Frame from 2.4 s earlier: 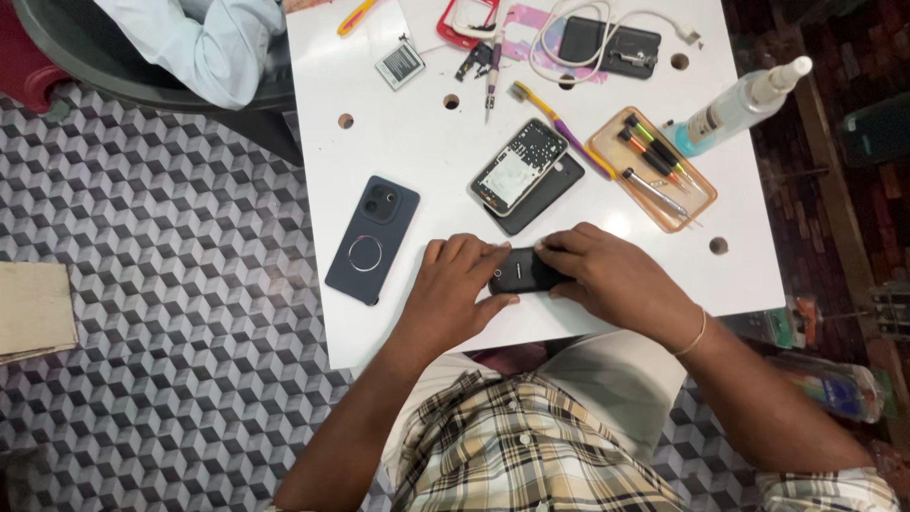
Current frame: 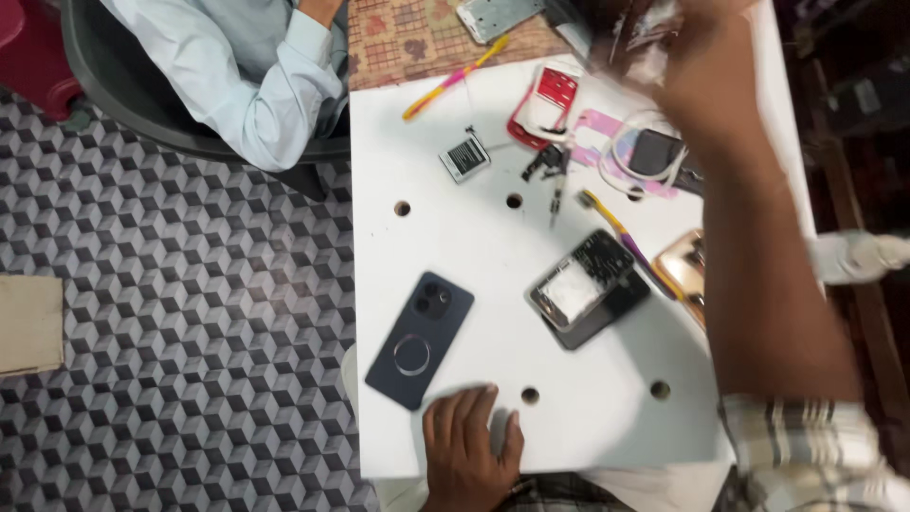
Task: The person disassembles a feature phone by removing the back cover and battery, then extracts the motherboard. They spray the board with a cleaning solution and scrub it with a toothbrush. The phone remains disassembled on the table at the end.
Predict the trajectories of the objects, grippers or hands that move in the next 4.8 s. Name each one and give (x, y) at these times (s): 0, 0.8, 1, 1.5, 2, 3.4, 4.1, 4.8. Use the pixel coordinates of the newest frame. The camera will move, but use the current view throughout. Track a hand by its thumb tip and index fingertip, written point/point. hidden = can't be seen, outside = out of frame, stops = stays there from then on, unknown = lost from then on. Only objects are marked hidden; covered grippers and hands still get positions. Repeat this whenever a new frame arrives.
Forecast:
black and silver keypad phone: hidden (610, 399) (614, 407) (600, 397) (600, 397) (600, 397) (609, 360) (585, 299)
dark blue smartphone with ring on its case: (419, 340) (476, 234) (464, 289) (429, 370) (428, 367) (434, 366) (415, 365) (415, 365)
opened phone with exposed board, stacked on its black cover: (584, 284) (584, 284) (584, 284) (576, 266) (565, 285) hidden hidden hidden
left hand: (513, 417)/(490, 390) (478, 266)/(449, 207) (467, 313)/(424, 247) (445, 392)/(396, 360) (445, 387)/(395, 356) (445, 393)/(403, 353) (588, 373)/(574, 315) (564, 296)/(563, 275)
right hand: (597, 122)/(624, 65) (629, 431)/(631, 390) (635, 413)/(637, 373) (616, 321)/(594, 294) (602, 303)/(544, 255) unknown

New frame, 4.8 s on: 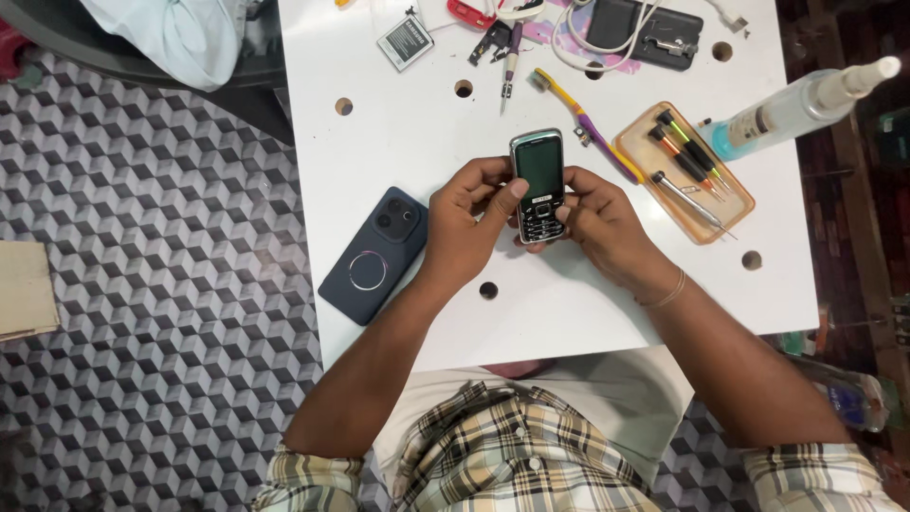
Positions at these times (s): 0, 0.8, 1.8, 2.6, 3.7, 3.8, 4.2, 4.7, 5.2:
black and silver keypad phone: (539, 186) (538, 186) (547, 183) (542, 186) (537, 181) (531, 171) (519, 174) (520, 179) (523, 182)
left hand: (519, 185)/(520, 170) (519, 184)/(520, 168) (523, 211)/(527, 174) (531, 214)/(524, 179) (528, 206)/(520, 165) (535, 206)/(518, 156) (517, 188)/(516, 152) (519, 190)/(523, 161) (525, 195)/(521, 164)
right hand: (563, 200)/(537, 183) (564, 204)/(537, 185) (564, 205)/(543, 180) (559, 209)/(541, 186) (553, 216)/(540, 172) (548, 221)/(541, 162) (553, 235)/(542, 173) (545, 243)/(540, 190) (548, 243)/(540, 193)

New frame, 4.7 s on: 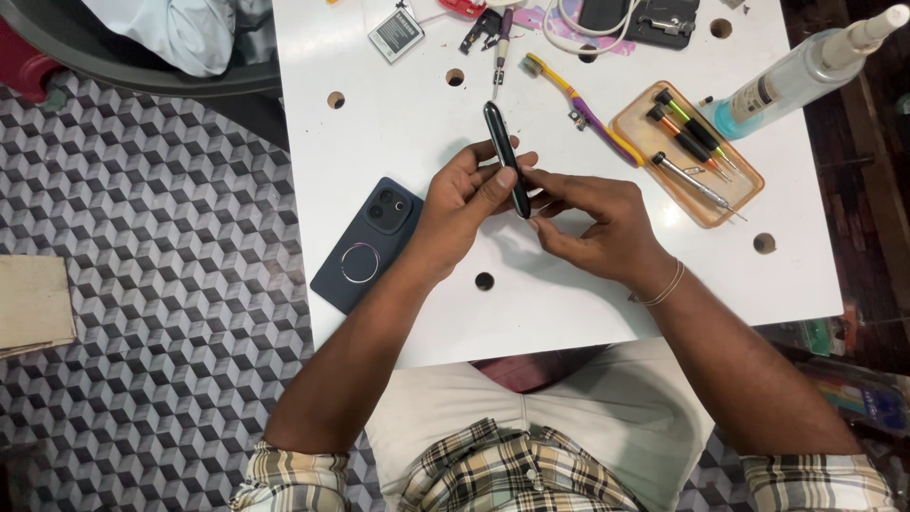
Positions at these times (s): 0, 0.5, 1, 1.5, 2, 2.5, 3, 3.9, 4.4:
black and silver keypad phone: (508, 159) (511, 163) (511, 164) (511, 179) (523, 179) (536, 147) (550, 183) (540, 182) (513, 181)
left hand: (507, 171)/(514, 146) (514, 177)/(512, 150) (525, 212)/(496, 129) (527, 226)/(505, 141) (537, 231)/(510, 138) (548, 214)/(511, 104) (565, 241)/(538, 156) (551, 251)/(515, 157) (533, 242)/(498, 145)
right hand: (536, 225)/(528, 171) (540, 226)/(529, 174) (538, 226)/(526, 157) (536, 232)/(524, 178) (540, 214)/(535, 148) (546, 192)/(552, 97) (511, 57)/(502, 10) (549, 149)/(533, 96) (531, 181)/(509, 110)

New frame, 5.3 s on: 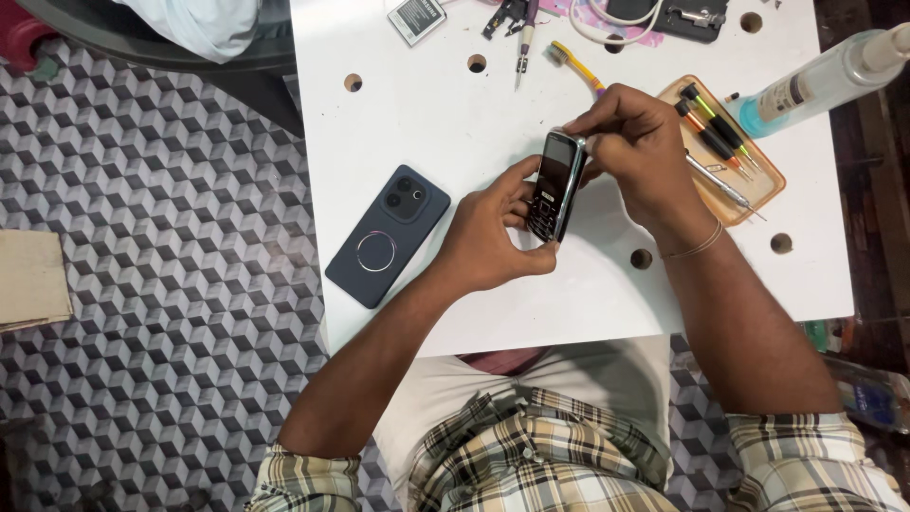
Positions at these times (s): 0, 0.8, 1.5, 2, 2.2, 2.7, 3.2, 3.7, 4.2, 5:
black and silver keypad phone: (556, 186) (567, 201) (572, 217) (549, 182) (548, 181) (536, 174) (544, 176) (546, 185) (552, 193) (559, 213)
left hand: (552, 253)/(543, 157) (538, 260)/(557, 164) (535, 262)/(563, 182) (539, 245)/(541, 162) (538, 245)/(539, 164) (537, 238)/(525, 153) (537, 239)/(525, 155) (535, 244)/(535, 157) (533, 243)/(537, 161) (522, 226)/(543, 172)
right hand: (597, 144)/(584, 133) (604, 149)/(584, 142) (581, 161)/(578, 159) (561, 190)/(558, 136) (563, 181)/(563, 124) (546, 201)/(542, 117) (570, 172)/(562, 123) (595, 149)/(565, 123) (600, 145)/(570, 143) (573, 178)/(560, 167)

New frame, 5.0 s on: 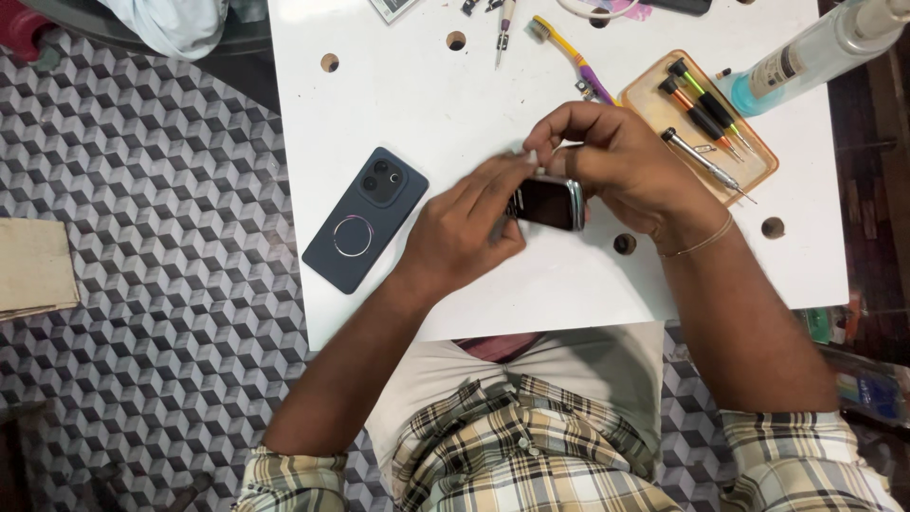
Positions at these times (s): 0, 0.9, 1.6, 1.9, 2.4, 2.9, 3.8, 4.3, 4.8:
black and silver keypad phone: (540, 202) (497, 162) (508, 174) (516, 184) (533, 195) (540, 205) (522, 189) (522, 192) (551, 195)
left hand: (504, 216)/(522, 159) (505, 182)/(467, 108) (517, 194)/(487, 118) (523, 210)/(498, 122) (525, 236)/(526, 161) (536, 244)/(535, 168) (528, 215)/(510, 154) (524, 220)/(505, 160) (542, 211)/(541, 149)
right hand: (554, 165)/(541, 153) (525, 191)/(509, 142) (527, 208)/(511, 133) (527, 200)/(514, 128) (535, 233)/(539, 156) (540, 225)/(553, 162) (538, 206)/(530, 139) (540, 200)/(536, 145) (558, 188)/(567, 135)

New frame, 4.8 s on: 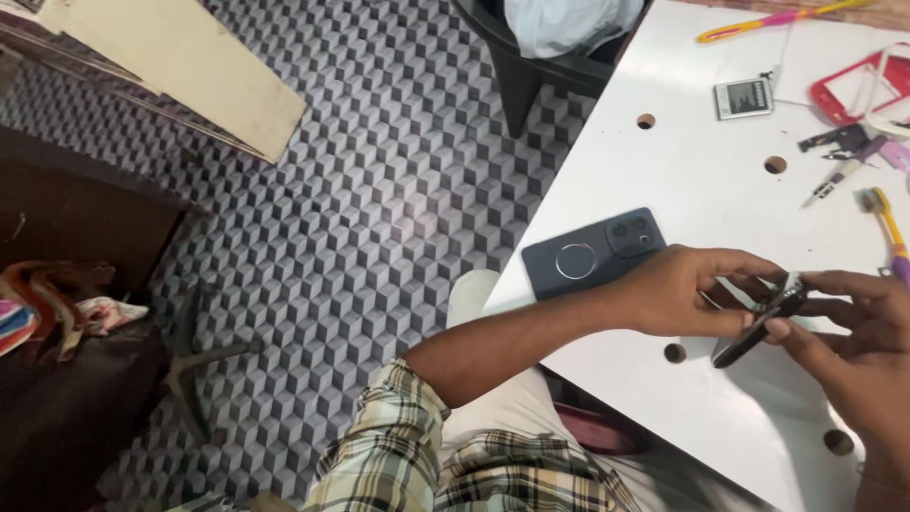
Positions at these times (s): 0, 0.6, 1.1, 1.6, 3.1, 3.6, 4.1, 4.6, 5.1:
black and silver keypad phone: (761, 321) (750, 311) (725, 318) (720, 323) (797, 283) (750, 274) (750, 293) (756, 303) (765, 326)
left hand: (747, 330)/(777, 277) (730, 336)/(774, 267) (714, 320)/(755, 262) (715, 322)/(742, 271) (745, 327)/(785, 260) (747, 310)/(761, 246) (739, 322)/(766, 250) (742, 339)/(786, 262) (730, 328)/(798, 283)
right hand: (773, 320)/(816, 280) (750, 318)/(796, 276) (723, 323)/(756, 281) (725, 337)/(758, 287) (822, 289)/(875, 273) (764, 306)/(796, 271) (748, 325)/(776, 272) (753, 331)/(779, 299) (770, 351)/(834, 293)

